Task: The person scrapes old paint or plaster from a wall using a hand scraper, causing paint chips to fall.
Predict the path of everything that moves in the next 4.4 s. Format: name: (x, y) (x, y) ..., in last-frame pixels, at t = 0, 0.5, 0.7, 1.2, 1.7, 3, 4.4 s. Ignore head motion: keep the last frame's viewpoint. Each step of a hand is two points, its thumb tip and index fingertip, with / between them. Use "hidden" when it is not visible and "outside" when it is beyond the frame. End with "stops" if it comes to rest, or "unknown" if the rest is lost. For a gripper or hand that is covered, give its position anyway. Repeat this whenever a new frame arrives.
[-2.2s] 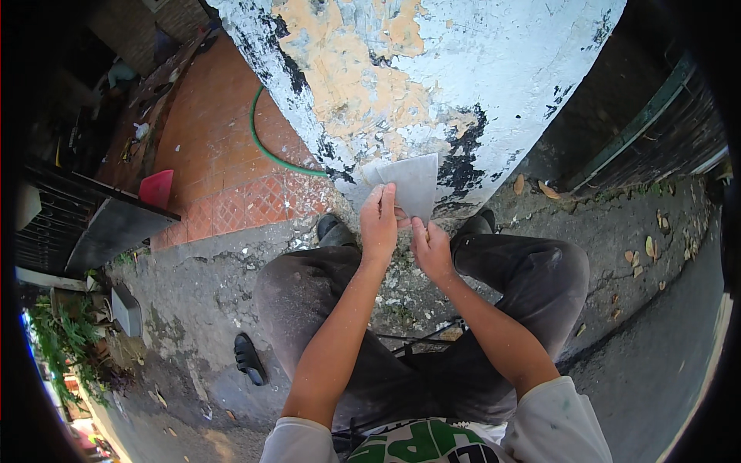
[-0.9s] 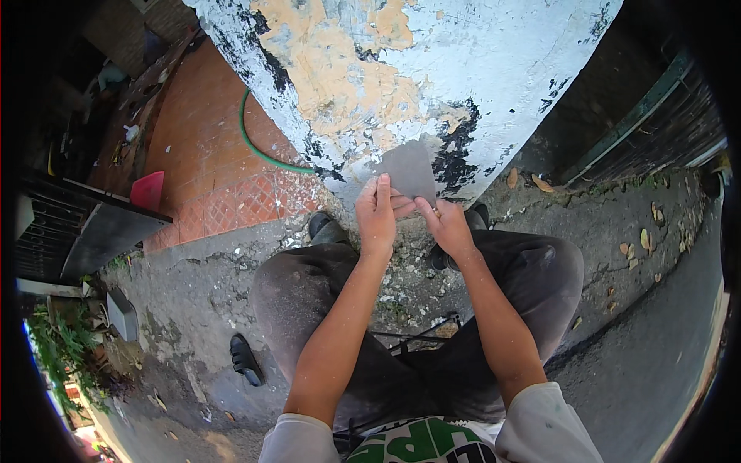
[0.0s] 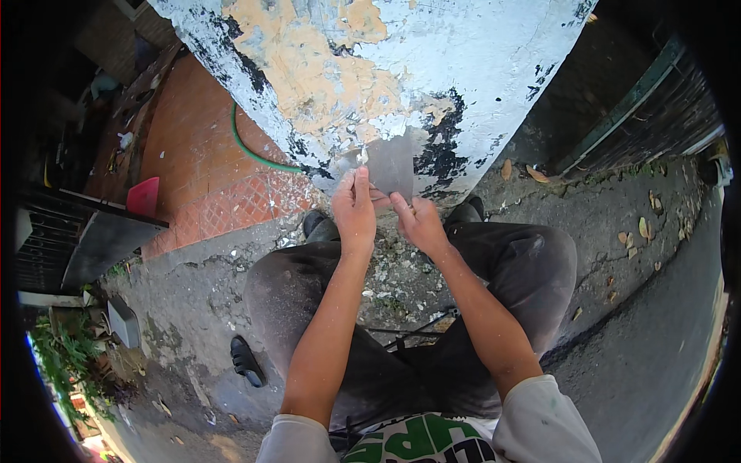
metal scraper with wooden handle: (393, 174) (409, 167) (403, 168) (400, 167) (389, 164) (394, 166) (385, 169)
left hand: (361, 168)/(373, 184) (381, 165)/(394, 179) (375, 164)/(388, 180) (365, 162)/(378, 176) (359, 161)/(370, 179) (386, 175)/(385, 168) (372, 175)/(389, 188)
right hand: (393, 198)/(403, 219) (424, 189)/(442, 205) (417, 192)/(433, 209) (400, 194)/(413, 214) (389, 195)/(399, 220) (402, 198)/(394, 225) (383, 199)/(358, 205)

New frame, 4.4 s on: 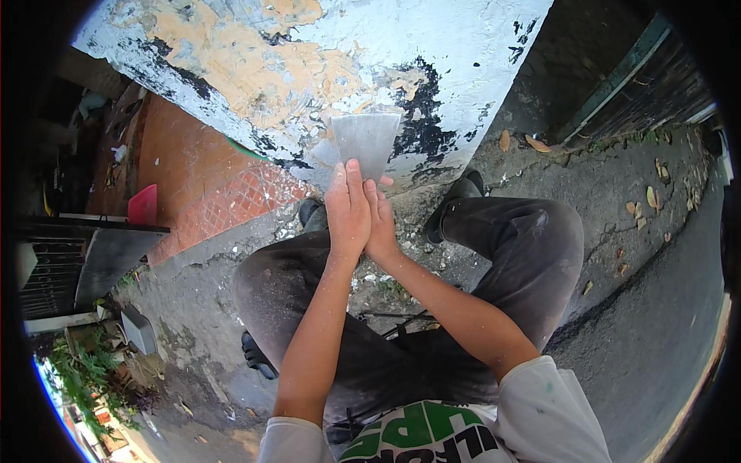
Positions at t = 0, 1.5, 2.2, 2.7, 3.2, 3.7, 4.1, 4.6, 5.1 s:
metal scraper with wooden handle: (367, 153) (388, 147) (380, 150) (364, 156) (375, 147) (383, 146) (366, 149) (384, 132) (402, 155)
left hand: (351, 161)/(372, 173) (374, 158)/(399, 165) (367, 160)/(387, 172) (351, 165)/(365, 175) (365, 157)/(384, 164) (369, 158)/(390, 167) (355, 159)/(368, 174) (366, 146)/(383, 156) (388, 162)/(394, 180)
right hand: (369, 184)/(345, 193) (400, 172)/(386, 184) (388, 175)/(373, 185) (368, 181)/(343, 187) (382, 172)/(365, 185) (389, 171)/(376, 182) (372, 177)/(346, 199) (387, 158)/(375, 177) (391, 189)/(363, 198)

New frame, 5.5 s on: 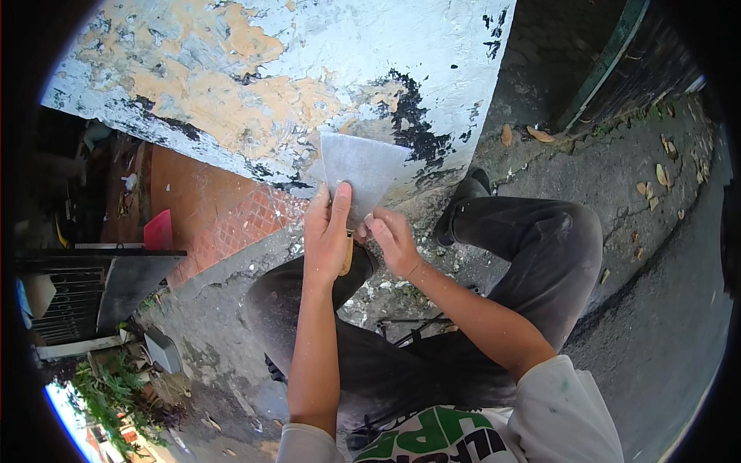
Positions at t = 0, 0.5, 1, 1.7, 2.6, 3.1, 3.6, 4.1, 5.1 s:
metal scraper with wooden handle: (359, 183) (363, 168) (360, 163) (354, 167) (380, 159) stops
left hand: (345, 184)/(355, 195) (353, 212)/(380, 234) (353, 210)/(370, 232) (355, 206)/(377, 229) (377, 195)/(395, 223) (375, 199)/(395, 229) (380, 196)/(398, 215) (376, 194)/(395, 217) (383, 197)/(402, 220)
right hand: (371, 216)/(369, 231) (389, 114)/(360, 128) (370, 156)/(358, 166) (357, 157)/(353, 159) (381, 149)/(380, 148) stops

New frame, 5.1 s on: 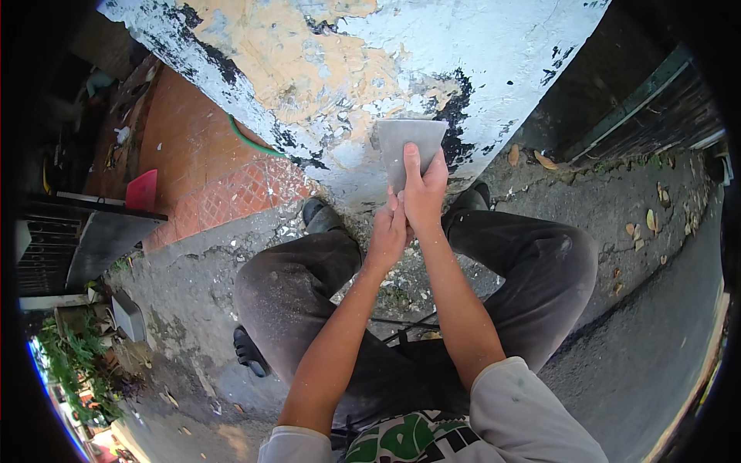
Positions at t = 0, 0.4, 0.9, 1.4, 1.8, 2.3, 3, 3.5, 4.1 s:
metal scraper with wooden handle: (406, 156) (410, 152) (409, 149) (408, 154) (402, 151) (389, 153) (397, 150) (398, 152) (405, 135)
left hand: (399, 192)/(412, 219) (399, 187)/(412, 214) (404, 187)/(415, 217) (400, 193)/(413, 220) (395, 190)/(412, 214) (377, 192)/(385, 211) (390, 191)/(404, 218) (389, 189)/(405, 217) (392, 192)/(392, 206)
right hand: (411, 145)/(410, 145) (412, 138)/(411, 136) (413, 137)/(412, 133) (410, 143)/(411, 137) (405, 139)/(409, 134) (399, 141)/(391, 141) (400, 139)/(401, 135) (401, 138)/(400, 135) (418, 125)/(396, 145)

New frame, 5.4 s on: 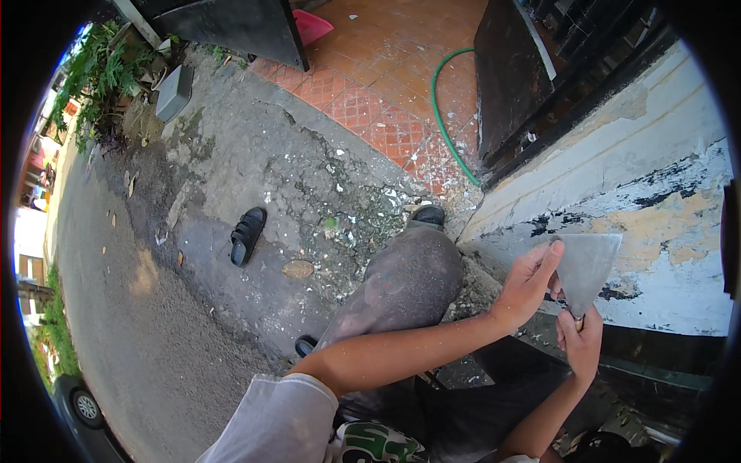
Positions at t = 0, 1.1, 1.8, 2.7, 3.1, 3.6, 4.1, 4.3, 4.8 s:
metal scraper with wooden handle: (584, 275) (581, 274) (579, 274) (531, 263) (524, 271) (553, 260) (576, 280) (569, 267) (548, 251)
left hand: (558, 247)/(569, 266) (551, 257)/(558, 266) (558, 301)/(552, 260) (536, 305)/(513, 258) (529, 310)/(511, 270) (534, 307)/(548, 238) (551, 319)/(577, 261) (550, 313)/(571, 251) (532, 290)/(543, 229)
right hand: (563, 313)/(563, 305) (584, 323)/(597, 300) (541, 339)/(572, 313) (510, 326)/(527, 299) (515, 327)/(528, 302) (562, 314)/(570, 276) (577, 333)/(588, 297) (571, 322)/(582, 286) (527, 330)/(547, 285)

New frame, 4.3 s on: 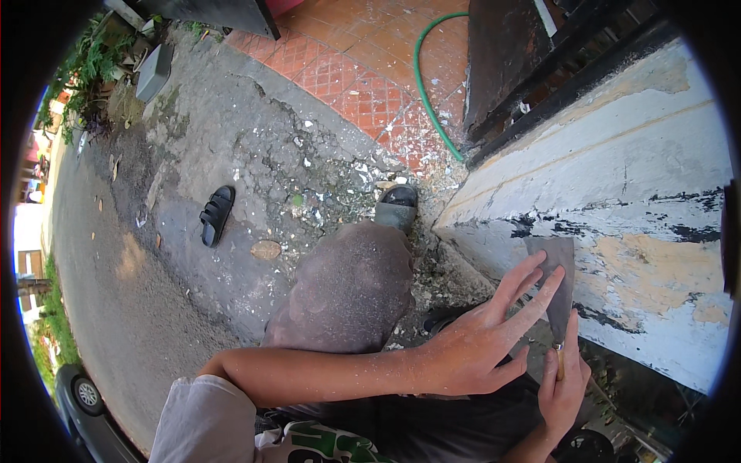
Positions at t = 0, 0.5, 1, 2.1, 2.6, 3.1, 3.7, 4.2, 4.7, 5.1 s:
metal scraper with wooden handle: (558, 287) (529, 267) (560, 285) (637, 283) (713, 325) (714, 314) (718, 307) hidden (673, 352) (594, 346)
left hand: (521, 347)/(562, 272) (496, 323)/(520, 242) (507, 347)/(539, 272) (577, 390)/(602, 264) (693, 339)/(683, 342) (693, 332)/(670, 338) (702, 317)/(679, 320) (712, 315)/(689, 326) (661, 357)/(649, 353) (584, 363)/(567, 360)
right hand: (551, 352)/(572, 310) (490, 361)/(525, 307) (431, 353)/(443, 324) (493, 366)/(563, 315) (668, 402)/(699, 368) (669, 397)/(704, 359) unknown

